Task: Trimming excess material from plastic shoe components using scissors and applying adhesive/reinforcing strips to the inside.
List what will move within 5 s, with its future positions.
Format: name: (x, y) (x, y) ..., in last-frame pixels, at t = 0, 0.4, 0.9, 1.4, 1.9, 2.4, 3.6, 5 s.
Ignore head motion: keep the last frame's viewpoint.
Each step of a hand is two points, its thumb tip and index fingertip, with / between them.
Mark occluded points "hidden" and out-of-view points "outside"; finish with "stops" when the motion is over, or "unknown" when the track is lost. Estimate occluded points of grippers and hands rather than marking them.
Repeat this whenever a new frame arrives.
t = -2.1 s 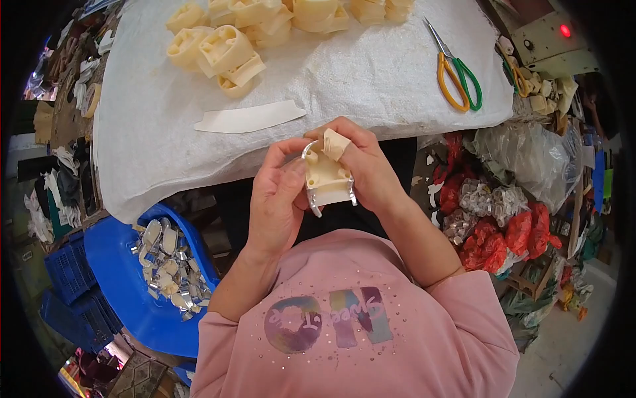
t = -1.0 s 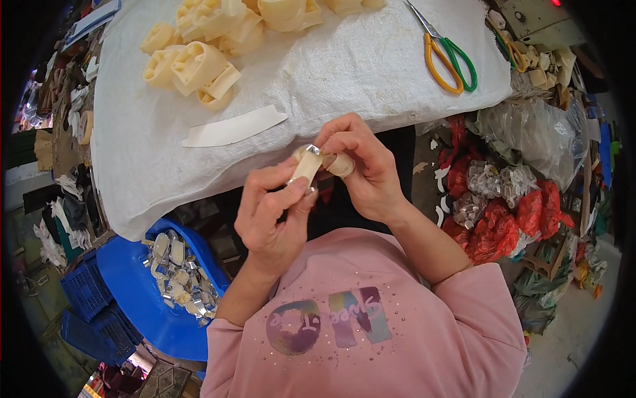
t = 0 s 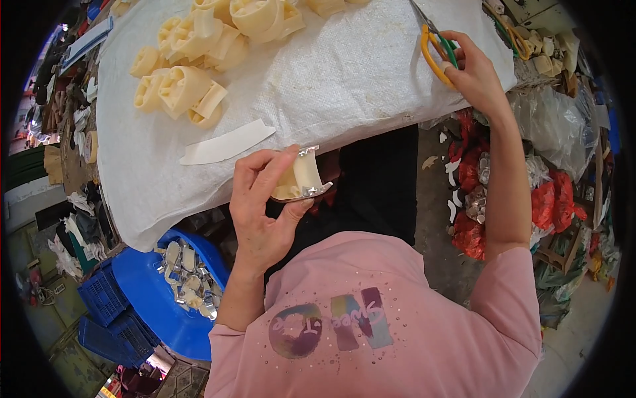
silver-wrapped plastic shoe heel: (298, 176) (279, 173) (272, 177) (275, 178) (256, 173) (266, 183) (267, 185) (314, 109)
green and yellow handled scissors: (435, 42) (394, 188) (359, 218) (356, 215) (373, 207) (383, 200) (379, 197) (444, 89)
left hand: (317, 199)/(291, 151) (300, 190)/(260, 146) (296, 188)/(256, 154) (301, 191)/(260, 157) (278, 189)/(236, 149) (270, 207)/(262, 155) (274, 208)/(266, 159) (303, 133)/(309, 87)
right hand: (446, 68)/(444, 36) (381, 214)/(370, 162) (364, 240)/(342, 205) (354, 239)/(338, 203) (371, 237)/(358, 184) (396, 212)/(380, 176) (392, 203)/(379, 177) (436, 91)/(418, 52)

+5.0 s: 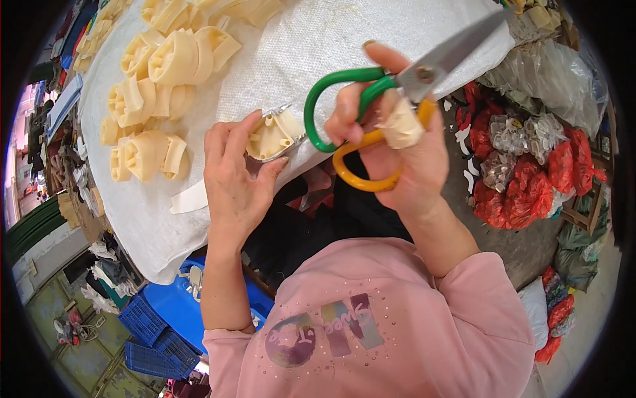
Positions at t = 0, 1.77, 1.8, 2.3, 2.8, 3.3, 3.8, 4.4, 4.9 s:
silver-wrapped plastic shoe heel: (273, 135) (265, 136) (265, 138) (265, 135) (265, 134) (270, 129) (211, 205) (209, 305) hidden
green and yellow handled scissors: (397, 99) (309, 44) (313, 46) (323, 87) (323, 103) (393, 60) outside outside (390, 0)
left hand: (271, 162)/(259, 115) (268, 162)/(253, 115) (268, 162)/(253, 115) (273, 163)/(252, 118) (273, 161)/(254, 117) (273, 155)/(256, 112) (235, 223)/(192, 192) (215, 303)/(195, 308) (203, 268)/(180, 262)
right hand: (389, 101)/(363, 45) (299, 64)/(285, 26) (305, 61)/(289, 21) (342, 89)/(323, 40) (338, 110)/(311, 54) (379, 58)/(372, 3) (402, 17)/outside (419, 8)/outside (411, 11)/outside

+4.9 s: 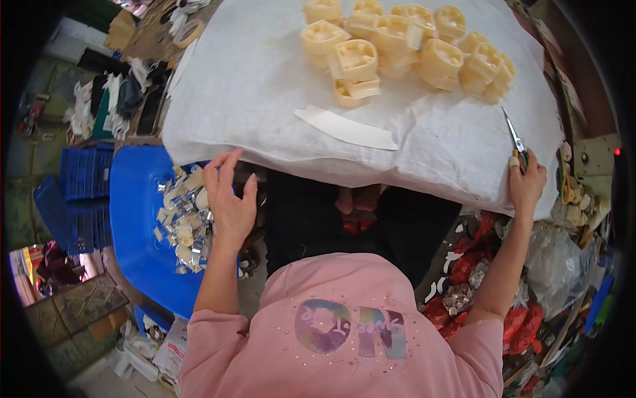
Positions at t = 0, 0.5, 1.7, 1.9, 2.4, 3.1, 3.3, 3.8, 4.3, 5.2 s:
green and yellow handled scissors: (520, 149) (524, 162) stops
white-backed silver strip: (346, 129) (346, 129) (287, 82) (319, 71) (337, 74) (317, 67) (295, 77) (320, 64) (279, 45) (331, 66)
cream plastic shoe heel: (355, 61) (355, 61) (360, 56) (367, 69) (370, 71) (367, 55) (371, 63) (383, 69) (398, 66) (394, 60)
left hand: (250, 179)/(239, 152) (325, 183)/(329, 162) (264, 92)/(293, 70) (303, 71)/(322, 47) (341, 74)/(352, 44) (305, 59)/(319, 33) (299, 68)/(313, 42) (316, 66)/(339, 57) (288, 46)/(304, 30) (328, 63)/(352, 48)
right hand: (518, 161)/(529, 148) (433, 156)/(435, 131) (364, 84)/(353, 46) (376, 88)/(371, 50) (394, 102)/(386, 60) (390, 91)/(389, 68) (382, 96)/(370, 74) (402, 103)/(387, 78) (413, 104)/(407, 71) (411, 93)/(408, 67)

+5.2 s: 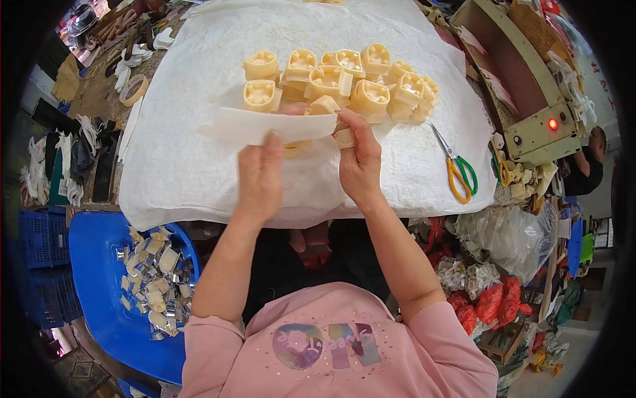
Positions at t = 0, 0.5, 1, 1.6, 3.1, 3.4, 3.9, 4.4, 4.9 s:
white-backed silver strip: (272, 125) (267, 123) (261, 153) (292, 210) (290, 220) (297, 210) (305, 221) (312, 227) (318, 222)
cream plastic shoe heel: (326, 108) (381, 170) (386, 175) (342, 225) (329, 229) (333, 221) stops
left hand: (272, 126)/(290, 106) (270, 126)/(286, 108) (254, 159)/(262, 135) (297, 215)/(315, 191) (295, 220)/(318, 199) (289, 217)/(304, 196) (297, 223)/(304, 215) (310, 228)/(316, 221) (324, 240)/(316, 213)
right hand: (343, 135)/(338, 113) (389, 175)/(387, 155) (386, 185)/(397, 164) (343, 223)/(357, 211) (335, 230)/(340, 215) (338, 227)/(340, 212) (342, 242)/(331, 235) (342, 242)/(336, 235) (341, 236)/(335, 229)

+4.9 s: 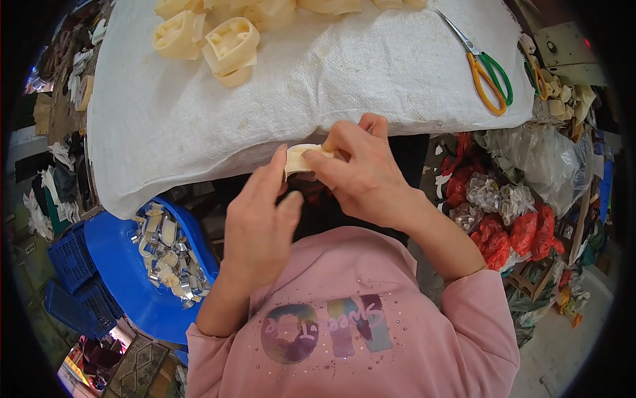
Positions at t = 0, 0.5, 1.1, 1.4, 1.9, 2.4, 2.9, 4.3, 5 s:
white-backed silver strip: (288, 161) (296, 180) (303, 178) (299, 163) (297, 166) (303, 169) (304, 162) (298, 185) (294, 134)
cream plastic shoe heel: (306, 159) (313, 179) (317, 178) (314, 165) (310, 174) (315, 178) (323, 179) (321, 194) (266, 170)
left hand: (295, 187)/(284, 149) (281, 174)/(333, 173) (297, 169)/(333, 173) (300, 200)/(277, 156) (288, 180)/(287, 174) (291, 178)/(294, 176) (303, 185)/(300, 172) (313, 196)/(296, 184) (277, 187)/(258, 190)
right hand: (328, 172)/(314, 167) (337, 193)/(312, 177) (340, 193)/(319, 184) (335, 182)/(318, 166) (341, 186)/(317, 171) (343, 188)/(325, 176) (343, 184)/(327, 170) (345, 191)/(314, 185) (326, 210)/(309, 178)

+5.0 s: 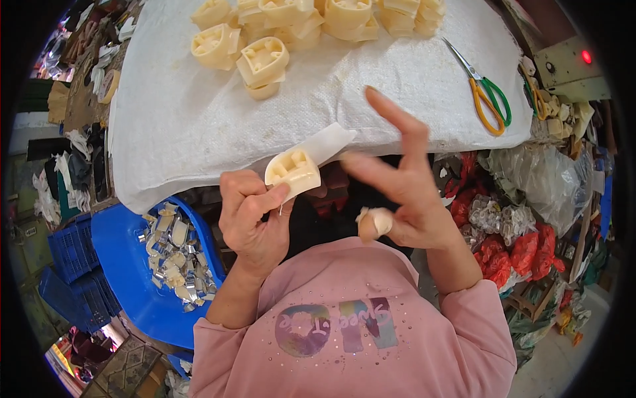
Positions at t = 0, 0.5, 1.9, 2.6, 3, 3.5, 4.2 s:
white-backed silver strip: (320, 145) (349, 180) (332, 175) (316, 186) (332, 187) (334, 185) (339, 188)
cream plastic shoe heel: (293, 174) (330, 204) (339, 195) (344, 196) (356, 200) (358, 196) (361, 169)
left hand: (301, 191)/(286, 190) (320, 219)/(318, 223) (336, 210)/(328, 209) (336, 192)/(327, 184) (354, 197)/(343, 185) (355, 193)/(344, 178) (342, 227)/(338, 173)
right hand: (344, 212)/(333, 181) (383, 174)/(362, 170) (345, 207)/(332, 157) (350, 183)/(352, 169) (358, 176)/(363, 175) (362, 174)/(364, 171) (358, 192)/(367, 117)

